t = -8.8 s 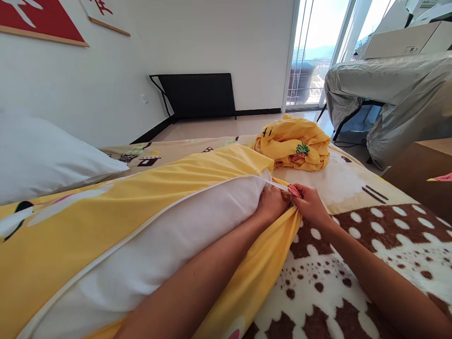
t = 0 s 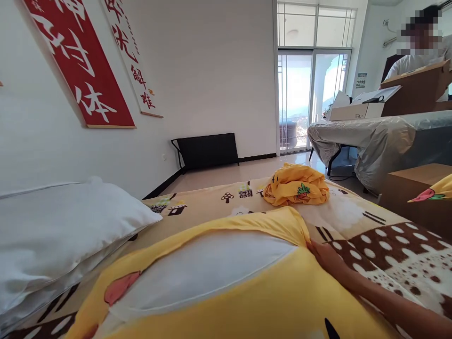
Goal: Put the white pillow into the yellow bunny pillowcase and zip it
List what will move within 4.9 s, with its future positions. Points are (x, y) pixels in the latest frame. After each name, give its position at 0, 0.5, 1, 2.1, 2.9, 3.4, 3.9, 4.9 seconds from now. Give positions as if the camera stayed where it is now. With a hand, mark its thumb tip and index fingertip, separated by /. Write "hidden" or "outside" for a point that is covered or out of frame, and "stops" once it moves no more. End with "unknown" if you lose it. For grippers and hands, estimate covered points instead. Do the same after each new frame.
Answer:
yellow bunny pillowcase: (233, 303) (258, 279) (228, 234) (221, 235) (216, 238) (217, 239) (215, 239) (211, 243)
white pillow: (205, 268) (227, 247) (213, 257) (220, 256) (220, 263) (219, 263) (218, 264) (209, 276)
right hand: (309, 240)/(309, 250) (273, 189)/(276, 191) (261, 244)/(261, 227) (297, 214)/(283, 205) (289, 213)/(280, 209) (293, 216)/(280, 207) (290, 214)/(280, 207) (290, 218)/(278, 215)

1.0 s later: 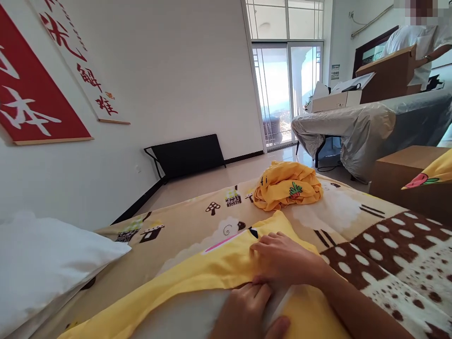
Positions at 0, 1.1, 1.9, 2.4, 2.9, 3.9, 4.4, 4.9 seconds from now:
yellow bunny pillowcase: (208, 273) (196, 281) (191, 284) (194, 282) (190, 285) (186, 292) (184, 289) (183, 289)
white pillow: (187, 317) (196, 317) (201, 314) (199, 316) (198, 319) (188, 336) (192, 329) (190, 328)
left hand: (281, 319)/(275, 305) (299, 258)/(288, 281) (274, 237)/(278, 242) unknown
right hand: (254, 279)/(252, 252) (295, 229)/(277, 219) (284, 228)/(273, 224) (290, 230)/(273, 219) (286, 229)/(273, 221) (286, 234)/(272, 231) (283, 234)/(272, 231) (285, 231)/(274, 227)

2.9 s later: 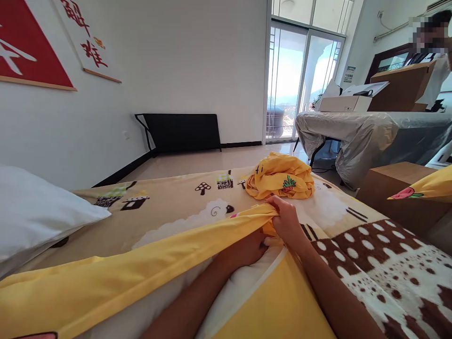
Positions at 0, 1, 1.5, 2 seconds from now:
yellow bunny pillowcase: (169, 259) (164, 265) (162, 262) (161, 261)
white pillow: (173, 292) (160, 308) (165, 301) (164, 300)
left hand: (269, 246)/(269, 247) (271, 231)/(268, 219) (265, 228)/(266, 217) (265, 227)/(268, 218)
right hand: (276, 218)/(264, 209) (274, 223)/(261, 219) stops

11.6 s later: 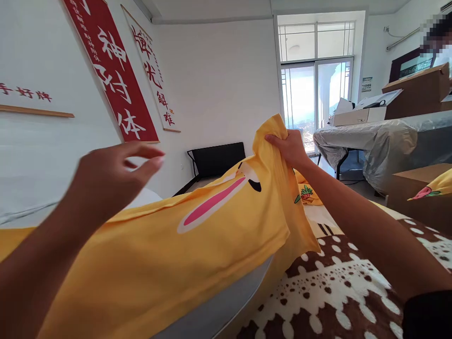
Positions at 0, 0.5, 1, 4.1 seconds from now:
yellow bunny pillowcase: (180, 250) (237, 257) (240, 232) (208, 245)
white pillow: (219, 309) (248, 321) (238, 273) (209, 216)
right hand: (266, 136)/(276, 143) (293, 144)/(293, 147) (290, 235)/(280, 229) unknown

